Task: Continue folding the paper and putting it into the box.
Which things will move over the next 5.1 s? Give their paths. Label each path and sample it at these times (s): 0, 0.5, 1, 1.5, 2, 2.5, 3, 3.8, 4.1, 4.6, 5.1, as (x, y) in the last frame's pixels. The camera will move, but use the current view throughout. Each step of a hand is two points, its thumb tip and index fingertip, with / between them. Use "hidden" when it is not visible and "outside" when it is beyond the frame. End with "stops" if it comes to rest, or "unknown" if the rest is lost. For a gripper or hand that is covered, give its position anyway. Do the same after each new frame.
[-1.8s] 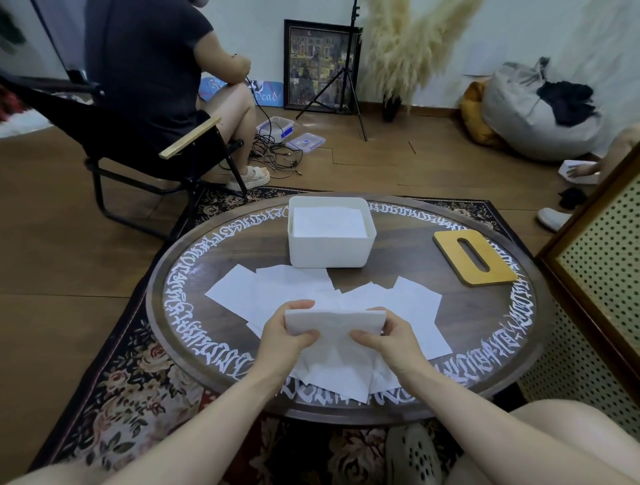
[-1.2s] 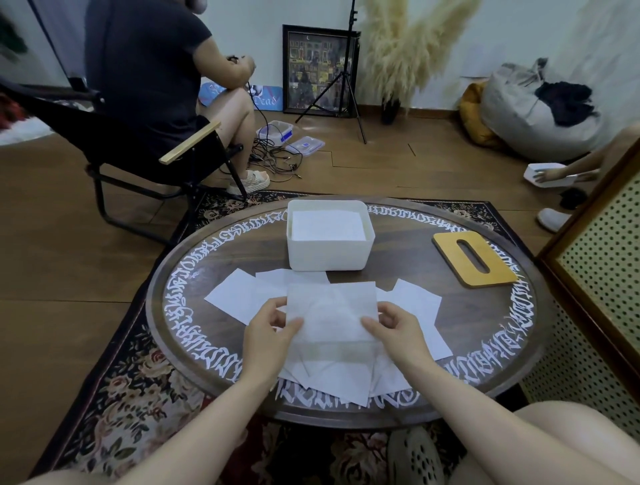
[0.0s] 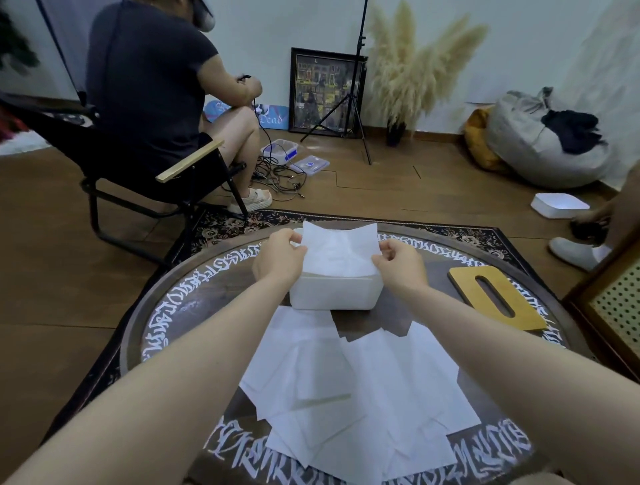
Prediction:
white paper tissue: hidden hidden hidden hidden hidden hidden (382, 378) (382, 368) (384, 370) (396, 377) (368, 390)
left hand: (297, 242)/(297, 235) (298, 244)/(294, 232) (309, 250)/(309, 224) (320, 265)/(328, 260) (309, 265)/(323, 251) (310, 345)/(316, 328) (336, 395)/(339, 372) (337, 406)/(337, 391) (337, 407)/(335, 394) (362, 381)/(360, 376) (354, 384)/(354, 367)
right hand: (378, 254)/(375, 248) (381, 252)/(377, 244) (372, 250)/(368, 237) (353, 267)/(347, 260) (348, 273)/(340, 265) (357, 353)/(345, 336) (407, 397)/(410, 366) (403, 385)/(399, 350) (408, 375)/(399, 359) (411, 384)/(407, 387) (390, 413)/(399, 410)

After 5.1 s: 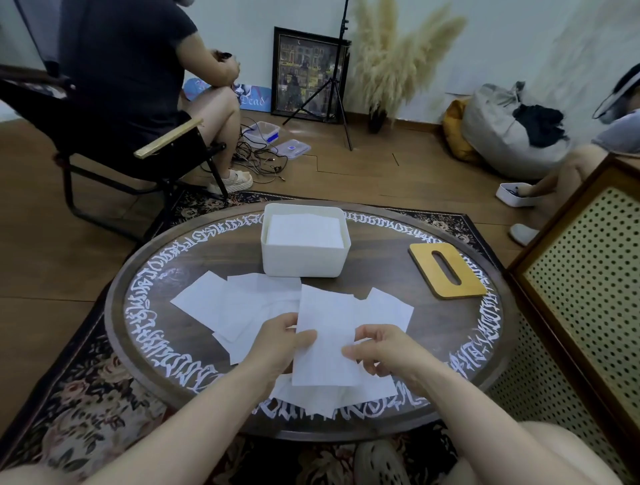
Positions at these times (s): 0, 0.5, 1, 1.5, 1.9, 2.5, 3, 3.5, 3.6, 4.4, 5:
white paper tissue: (326, 337) (294, 334) (285, 338) (287, 333) (287, 331) (284, 329) hidden hidden hidden hidden hidden
white paper tissue: hidden (363, 340) (355, 341) (352, 342) (363, 315) (324, 321) (315, 330) (313, 337) (318, 340) (284, 317) (224, 333)
left hand: (314, 331)/(315, 319) (282, 334)/(288, 324) (271, 341)/(278, 331) (270, 331)/(281, 324) (265, 323)/(278, 325) (284, 324)/(299, 321) (291, 309)/(303, 315) (298, 331)/(303, 319) (304, 343)/(302, 326) (268, 324)/(272, 314) (207, 338)/(212, 328)
right hand: (342, 352)/(349, 349) (379, 336)/(390, 314) (374, 330)/(387, 314) (363, 341)/(366, 345) (382, 310)/(384, 326) (347, 312)/(340, 322) (337, 320)/(342, 330) (322, 340)/(330, 348) (326, 342)/(340, 351) (346, 335)/(348, 328) (304, 343)/(314, 331)

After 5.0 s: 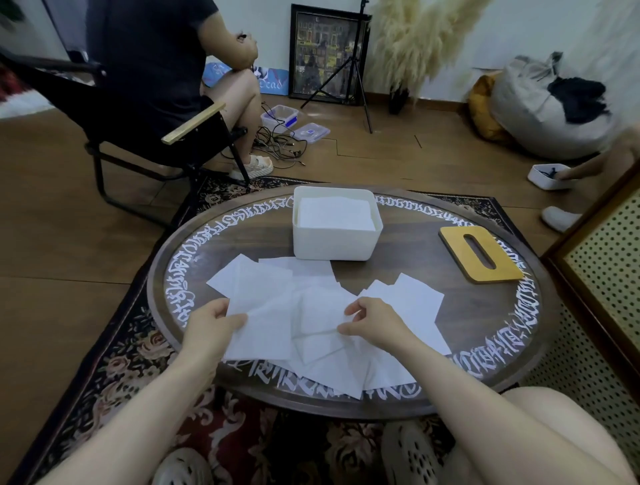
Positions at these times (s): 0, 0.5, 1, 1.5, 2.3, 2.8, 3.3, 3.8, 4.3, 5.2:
white paper tissue: (260, 313) (245, 311) (249, 309) (265, 311) (276, 309) (276, 308) (289, 314) (292, 304) hidden hidden
white paper tissue: (322, 309) (305, 306) (320, 306) (366, 339) (351, 351) (345, 321) (366, 336) (367, 306) (331, 304) (333, 301)
left hand: (244, 318)/(249, 308) (228, 318)/(233, 307) (232, 316)/(238, 306) (252, 317)/(256, 306) (259, 315)/(265, 306) (259, 314)/(265, 304) (273, 325)/(277, 313) (275, 314)/(282, 302) (311, 310)/(317, 299) (317, 307)/(321, 289)
right hand: (337, 325)/(346, 313) (317, 305)/(328, 305) (358, 309)/(354, 311) (405, 337)/(417, 339) (346, 324)/(344, 318) (361, 287)/(366, 290) (373, 317)/(381, 316) (381, 294)/(388, 298) (350, 298)/(354, 299) (349, 295)/(354, 299)

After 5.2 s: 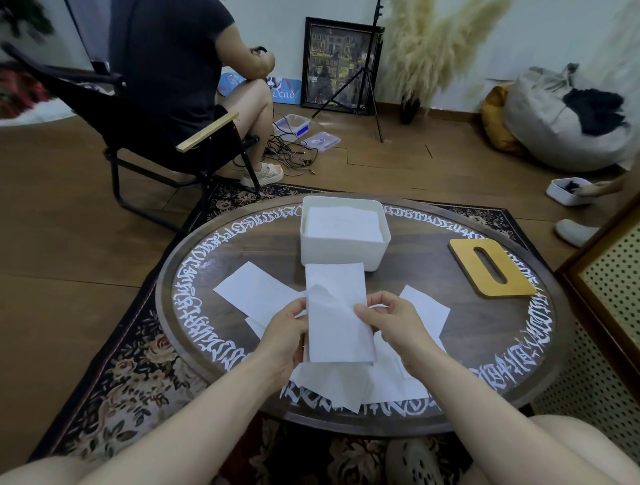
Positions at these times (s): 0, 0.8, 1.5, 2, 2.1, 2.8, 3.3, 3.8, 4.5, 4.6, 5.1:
white paper tissue: (339, 313) (332, 331) (344, 326) (339, 331) (339, 329) (338, 333) (312, 318) (262, 334) (237, 334) stops
white paper tissue: hidden hidden hidden hidden hidden hidden hidden (330, 330) (310, 332) (311, 331) (308, 325)
left hand: (323, 319)/(328, 300) (309, 278)/(318, 302) (324, 318)/(332, 312) (345, 320)/(335, 319) (343, 320)/(333, 319) (336, 314)/(332, 324) (308, 314)/(303, 319) (252, 333)/(255, 331) (228, 329)/(230, 328) (227, 329)/(229, 328) (232, 329)/(235, 329)
right hand: (356, 308)/(361, 312) (346, 323)/(346, 324) (345, 316)/(348, 318) (338, 320)/(339, 322) (340, 319)/(340, 320) (345, 321)/(344, 321) (366, 311)/(365, 315) (367, 334)/(367, 328) (316, 334)/(337, 318) (317, 334)/(337, 321) (326, 326)/(333, 330)

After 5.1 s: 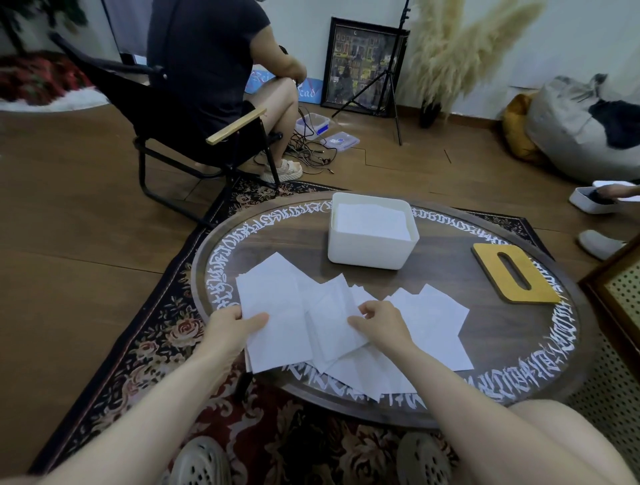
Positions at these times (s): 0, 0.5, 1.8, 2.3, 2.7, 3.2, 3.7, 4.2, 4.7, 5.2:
white paper tissue: (274, 320) (304, 317) hidden hidden hidden hidden hidden hidden hidden hidden
white paper tissue: (335, 317) (377, 280) (386, 326) (382, 318) (374, 316) (368, 324) (367, 322) (370, 321) (372, 321) (370, 313)
left hand: (266, 315)/(268, 315) (292, 312)/(296, 310) (360, 301)/(375, 308) (361, 310)/(357, 310) (361, 305)/(356, 291) (358, 330)/(352, 305) (353, 334)/(349, 320) (347, 314)/(346, 300) (351, 323)/(347, 309) (341, 310)/(340, 312)
right hand: (352, 319)/(359, 324) (395, 288)/(394, 295) (395, 313)/(391, 309) (396, 319)/(398, 311) (392, 322)/(392, 307) (383, 335)/(388, 322) (384, 333)/(387, 326) (396, 341)/(394, 325) (397, 343)/(395, 328) (399, 325)/(396, 316)

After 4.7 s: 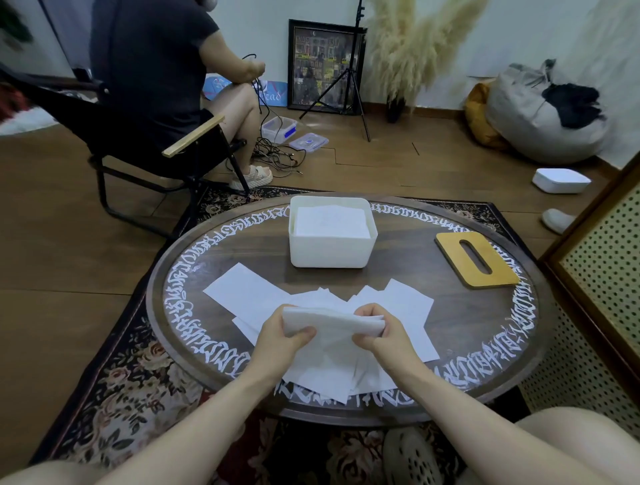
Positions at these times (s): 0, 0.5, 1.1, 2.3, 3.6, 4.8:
white paper tissue: (333, 324) (331, 316) (333, 255) (334, 217) stops
left hand: (312, 328)/(307, 314) (302, 316)/(300, 318) (297, 251)/(299, 256) (296, 210)/(293, 201) (311, 230)/(317, 221) (263, 357)/(265, 342)
right hand: (360, 342)/(356, 328) (361, 325)/(357, 316) (371, 267)/(368, 260) (371, 216)/(368, 208) (348, 224)/(340, 215) (290, 344)/(309, 317)

